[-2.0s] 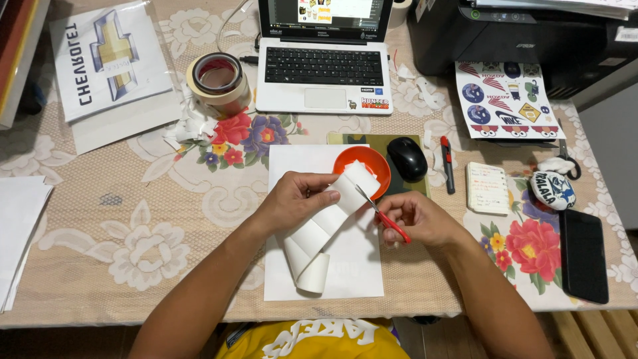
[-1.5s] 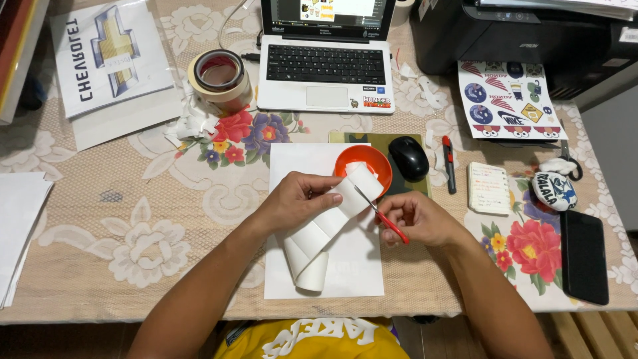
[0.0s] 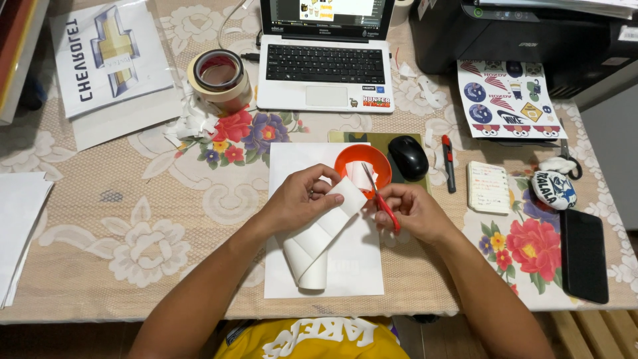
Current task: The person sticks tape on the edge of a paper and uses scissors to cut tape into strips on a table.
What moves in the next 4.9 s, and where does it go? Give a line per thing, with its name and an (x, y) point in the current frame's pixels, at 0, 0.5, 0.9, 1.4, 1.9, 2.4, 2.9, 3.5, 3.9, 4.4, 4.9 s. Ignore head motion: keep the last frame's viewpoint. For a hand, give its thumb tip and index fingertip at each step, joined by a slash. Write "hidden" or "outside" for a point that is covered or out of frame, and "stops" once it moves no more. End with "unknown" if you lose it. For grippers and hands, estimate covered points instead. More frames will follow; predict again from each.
red-handled scissors: (380, 199) (394, 186) (399, 191) (384, 214) (380, 215) (379, 213) (379, 215) (376, 216) (374, 214) (378, 196) (387, 195)
white label tape roll: (312, 269) (314, 269) (322, 263) (319, 252) stops
left hand: (335, 199)/(339, 182) (347, 218)/(351, 201) (339, 190)/(343, 182) (338, 188)/(345, 179) (339, 190)/(346, 180) (338, 190)/(346, 179) (341, 194)/(348, 183) (339, 197)/(346, 184) (343, 202)/(351, 187) (343, 200)/(350, 183) (349, 209)/(352, 193)
right hand: (373, 219)/(370, 203) (376, 201)/(388, 180) (387, 207)/(386, 191) (387, 240)/(376, 226) (381, 237)/(372, 224) (379, 236)/(369, 224) (377, 236)/(370, 223) (375, 237)/(369, 221) (372, 238)/(368, 221) (373, 216)/(370, 205) (369, 214)/(377, 192)

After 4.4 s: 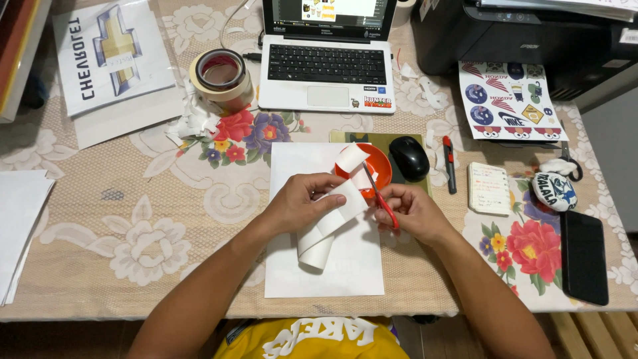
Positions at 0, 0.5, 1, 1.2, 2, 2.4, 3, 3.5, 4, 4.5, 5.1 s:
red-handled scissors: (378, 195) (388, 194) (403, 199) (403, 231) (380, 220) (380, 219) (377, 218) (375, 218) (373, 216) (372, 214) (401, 181)
white label tape roll: (315, 249) (317, 252) (338, 252) (334, 250) (331, 247) (331, 247) (330, 246) stops
right hand: (373, 215)/(370, 204) (369, 213)/(377, 191) (396, 225)/(393, 204) (404, 260)/(395, 244) (380, 242)/(369, 228) (378, 242)/(368, 229) (376, 240)/(369, 224) (373, 240)/(368, 224) (371, 239)/(367, 221) (368, 239)/(366, 221) (391, 197)/(390, 187)

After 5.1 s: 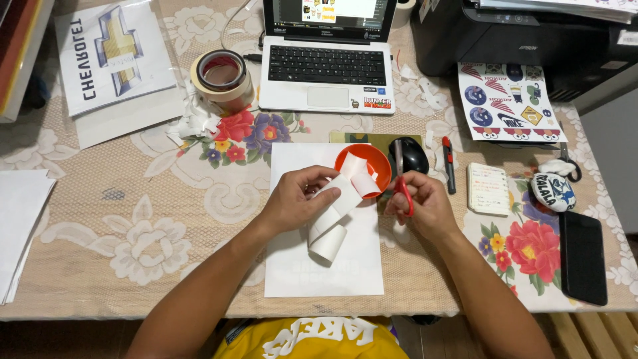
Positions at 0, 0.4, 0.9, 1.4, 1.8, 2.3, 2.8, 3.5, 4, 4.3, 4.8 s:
red-handled scissors: (401, 182) (413, 180) (409, 181) (407, 176) (401, 176) (403, 170) (408, 175) stops
white label tape roll: (328, 242) (328, 238) (330, 236) (247, 106) (181, 5) (195, 34) (197, 40) stops
white label tape piece: (365, 182) (365, 182) (365, 182) (365, 182) (365, 182) (365, 182) (365, 182) hidden hidden hidden (324, 148)
white label tape piece: (352, 167) (352, 167) (352, 167) (352, 167) (352, 167) (352, 167) (352, 167) hidden hidden hidden (332, 159)
left hand: (334, 193)/(340, 176) (347, 207)/(349, 189) (321, 257)/(344, 217) (232, 122)/(225, 81) outside/(170, 0) (189, 21)/(179, 33) (338, 115)/(345, 111) (355, 173)/(364, 173) (354, 185)/(372, 175) (357, 190)/(368, 177) (320, 154)/(328, 139)
right hand: (391, 197)/(390, 187) (401, 191)/(399, 179) (397, 194)/(395, 180) (394, 189)/(394, 176) (387, 190)/(388, 175) (389, 183)/(390, 171) (392, 187)/(397, 173) (395, 186)/(400, 173) stops

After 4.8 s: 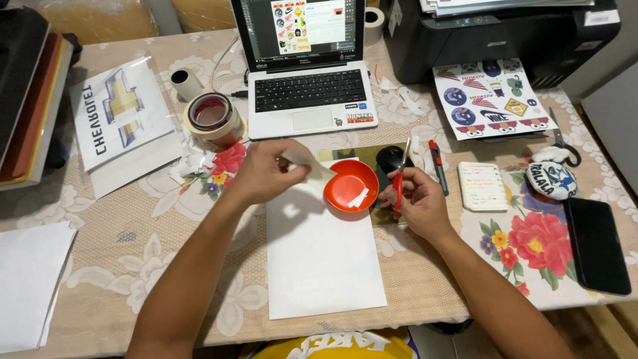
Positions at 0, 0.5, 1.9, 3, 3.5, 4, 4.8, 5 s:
red-handled scissors: (399, 179) (391, 181) (355, 202) (353, 203) (354, 202) (354, 197) (355, 203) (357, 202)
white label tape piece: (311, 168) (272, 164) (327, 160) (336, 167) (337, 170) (336, 174) (336, 165) (333, 160)
white label tape piece: (317, 177) (264, 174) stops
white label tape piece: (315, 186) (254, 192) stops
left hand: (305, 174)/(311, 159) (271, 169)/(276, 166) (327, 163)/(325, 151) (329, 172)/(328, 160) (333, 175)/(332, 161) (334, 177)/(334, 166) (339, 169)/(337, 159) (336, 164)/(333, 153)
right hand: (385, 192)/(389, 177) (377, 195)/(381, 179) (344, 227)/(342, 200) (342, 221)/(346, 202) (341, 220)/(346, 203) (341, 216)/(344, 199) (347, 218)/(343, 208) (349, 216)/(345, 209)

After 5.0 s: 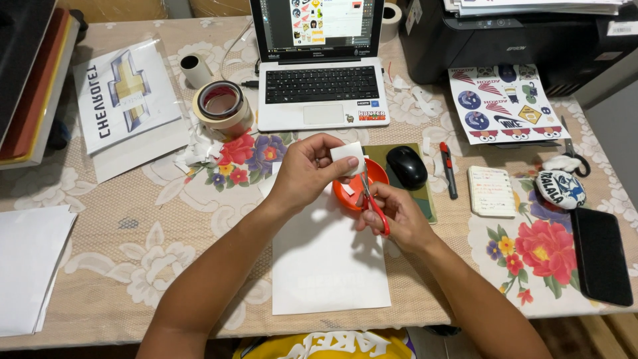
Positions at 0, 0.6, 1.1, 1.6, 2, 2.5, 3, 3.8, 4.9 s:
white label tape piece: (348, 158) (354, 165) (350, 163) (354, 169) (352, 172) (349, 160) (359, 162) stops
left hand: (353, 162)/(349, 150) (359, 171)/(356, 156) (352, 171)/(349, 155) (355, 178)/(352, 161) (356, 181)/(353, 161) (355, 164)/(353, 143) (352, 166)/(351, 139) (349, 169)/(348, 142) (356, 169)/(354, 149)
right hand: (364, 215)/(357, 207) (358, 216)/(355, 204) (353, 220)/(356, 205) (353, 217)/(356, 201) stops

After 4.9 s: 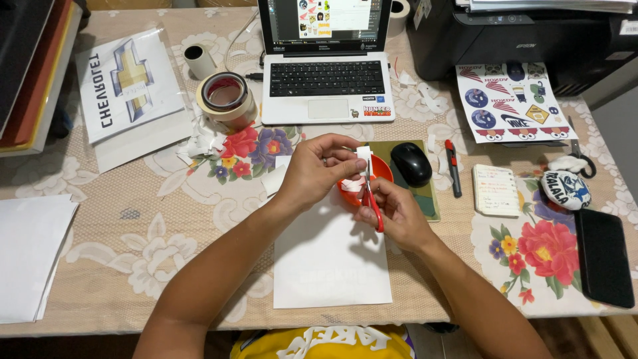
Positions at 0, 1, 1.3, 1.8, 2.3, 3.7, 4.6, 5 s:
red-handled scissors: (370, 196) (366, 196) (367, 195) (366, 194) (372, 195) (395, 173) (380, 177) (386, 176)
white label tape piece: (283, 163) (283, 163) (283, 163) (283, 163) (283, 163) (283, 186) (361, 190) (356, 194)
left hand: (361, 165)/(359, 145) (357, 169)/(350, 141) (358, 173)/(353, 144) (359, 176)/(355, 148) (356, 169)/(357, 154) (276, 182)/(284, 176) (354, 194)/(360, 196) (349, 211)/(363, 214)
right hand: (357, 210)/(355, 198) (351, 215)/(354, 199) (354, 215)/(356, 198) (353, 213)/(357, 198) (361, 204)/(360, 199) (399, 179)/(379, 178) (368, 194)/(376, 163) (372, 192)/(384, 161)

